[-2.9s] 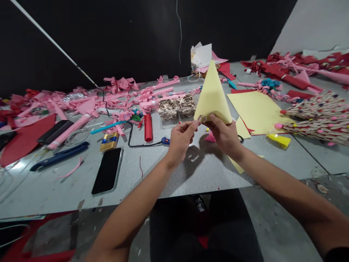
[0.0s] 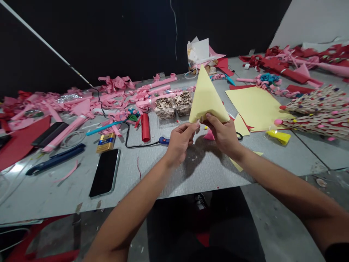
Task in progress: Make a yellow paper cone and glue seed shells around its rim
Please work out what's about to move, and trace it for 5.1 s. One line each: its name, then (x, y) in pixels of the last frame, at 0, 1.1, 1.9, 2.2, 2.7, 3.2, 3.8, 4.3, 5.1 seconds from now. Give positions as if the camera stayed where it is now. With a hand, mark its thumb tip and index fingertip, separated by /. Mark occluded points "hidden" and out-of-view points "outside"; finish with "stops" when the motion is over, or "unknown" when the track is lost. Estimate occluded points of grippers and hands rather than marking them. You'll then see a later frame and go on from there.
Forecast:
yellow paper cone: (207, 100) (210, 101) (219, 102) (218, 97) (213, 96) (219, 96) (236, 86) (230, 90) (226, 91)
left hand: (203, 122)/(199, 130) (203, 125)/(197, 130) (204, 158)/(206, 156) (204, 139)/(204, 135) (208, 138)/(207, 134) (210, 149)/(212, 152) (209, 151)/(205, 159) (210, 153)/(209, 154) (205, 145)/(199, 143)
right hand: (206, 113)/(208, 111) (207, 112)/(210, 109) (225, 100)/(228, 103) (227, 99)/(229, 98) (224, 102)/(221, 99) (228, 98)/(227, 96) (244, 91)/(246, 88) (237, 91)/(237, 92) (232, 94)/(234, 96)

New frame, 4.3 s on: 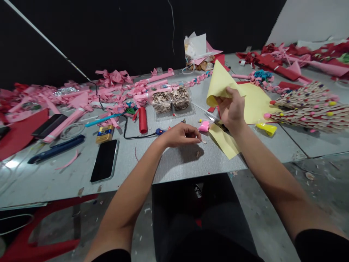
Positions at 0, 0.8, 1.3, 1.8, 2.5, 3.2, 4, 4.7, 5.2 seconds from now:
yellow paper cone: (221, 83) (217, 84) (211, 89) (208, 96) (196, 104) (196, 102) (196, 100) (194, 102) (195, 102)
blue hot glue gun: (162, 131) (162, 131) (173, 131) (177, 121) (180, 123) (179, 122) (176, 120) stops
left hand: (202, 141)/(201, 142) (196, 133)/(192, 133) (154, 131)/(161, 116) (165, 126)/(173, 120) (175, 127)/(176, 126) (173, 126)/(173, 125) (171, 126)/(168, 126) (171, 127)/(171, 126) (171, 127)/(168, 126)
right hand: (227, 84)/(228, 85) (222, 87)/(225, 89) (215, 92)/(218, 93) (217, 93)/(217, 96) (203, 107)/(201, 106) (201, 106)/(200, 107) (206, 103)/(202, 102) stops

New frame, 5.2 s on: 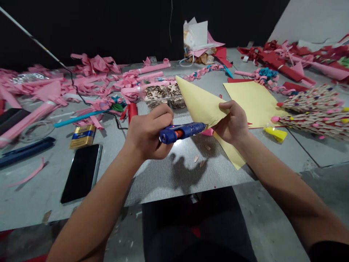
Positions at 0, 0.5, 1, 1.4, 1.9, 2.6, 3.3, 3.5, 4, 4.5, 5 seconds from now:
yellow paper cone: (200, 103) (202, 103) (209, 98) (215, 93) (212, 94) (200, 108) (193, 108) (194, 110) (220, 93) (211, 99) (196, 107)
blue hot glue gun: (182, 132) (180, 132) (176, 127) (170, 134) (174, 136) stops
pale seed shell: (196, 159) (196, 159) (196, 159) (196, 159) (196, 152) (195, 136) (194, 134) (196, 134) (213, 107) (206, 115) (197, 130)
pale seed shell: (202, 164) (202, 164) (202, 164) (202, 164) (202, 164) (202, 164) (202, 164) (202, 164) (203, 157) (204, 148) (193, 132)
left hand: (171, 135)/(168, 134) (170, 135)/(166, 134) (163, 132)/(163, 130) (154, 137)/(164, 130) (195, 157)/(199, 158) (197, 137)/(192, 133) (192, 134)/(184, 133) (194, 132)/(182, 131) (201, 153)/(204, 150) (205, 151)/(204, 151) (198, 132)/(192, 134)
right hand: (218, 104)/(211, 103) (221, 101)/(212, 98) (228, 96)/(218, 95) (237, 94)/(225, 97) (231, 98)/(223, 100) (201, 117)/(201, 119) (194, 129)/(189, 125) (194, 128)/(193, 124) (217, 97)/(223, 107) (209, 103)/(212, 110) (199, 121)/(199, 118)

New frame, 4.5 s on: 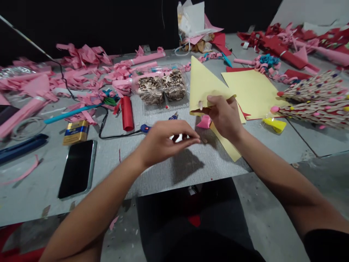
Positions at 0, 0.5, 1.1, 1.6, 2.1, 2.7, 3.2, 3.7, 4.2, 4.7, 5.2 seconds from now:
yellow paper cone: (206, 87) (190, 97) (183, 98) (195, 91) (202, 86) (212, 79) (212, 81) (211, 83) (203, 88) (194, 90) (193, 92)
pale seed shell: (201, 106) (192, 122) (188, 125) (193, 114) (197, 109) (203, 102) (204, 102) (204, 104) (203, 108) (197, 116) (195, 119)
pale seed shell: (200, 140) (187, 125) (183, 126) (189, 116) (193, 111) (199, 104) (200, 104) (200, 105) (199, 109) (193, 117) (191, 120)
pale seed shell: (205, 141) (205, 141) (205, 141) (205, 141) (205, 141) (205, 141) (202, 136) (197, 130) (192, 122) (188, 117) (187, 120)
left hand: (200, 143)/(200, 144) (192, 124)/(186, 126) (190, 125)/(181, 126) (168, 102)/(167, 118) (200, 140)/(202, 143) (200, 138)/(209, 141) (199, 139)/(210, 142) (200, 141)/(208, 142) (193, 125)/(191, 124) (193, 119)/(183, 121) (194, 120)/(179, 122)
right hand: (204, 92)/(207, 100) (193, 112)/(194, 109) (188, 120)/(186, 112) (196, 105)/(195, 103) unknown

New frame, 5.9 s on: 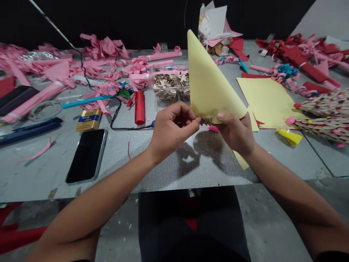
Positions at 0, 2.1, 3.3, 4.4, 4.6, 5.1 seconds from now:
yellow paper cone: (210, 86) (221, 70) (243, 76) (227, 72) (227, 75) (225, 75)
pale seed shell: (209, 121) hidden (232, 87) hidden hidden hidden
pale seed shell: (206, 121) hidden (226, 85) hidden hidden hidden
pale seed shell: (200, 120) (191, 116) (221, 86) hidden hidden hidden
left hand: (206, 121)/(192, 123) (197, 114)/(192, 121) (211, 131)/(201, 132) (203, 117)/(197, 120) (201, 116)/(195, 120) (195, 111)/(192, 120)

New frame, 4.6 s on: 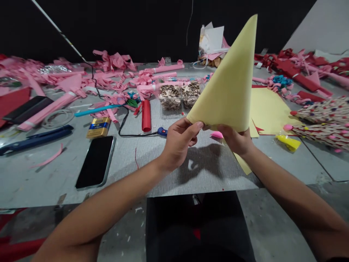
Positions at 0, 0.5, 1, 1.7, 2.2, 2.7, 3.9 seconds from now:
yellow paper cone: (229, 87) (227, 87) (223, 89) (225, 96) (227, 98) (227, 94) (226, 101)
left hand: (207, 123)/(200, 126) (201, 119)/(197, 126) (210, 124)/(204, 124) (208, 123)/(202, 129) (207, 121)/(199, 129) (207, 120)/(199, 129) (210, 122)/(199, 129)
right hand: (216, 125)/(216, 117) (214, 124)/(212, 118) (213, 123)/(209, 118) (214, 121)/(210, 119) (211, 125)/(207, 122) (209, 129)/(207, 118) (208, 124)/(205, 120)

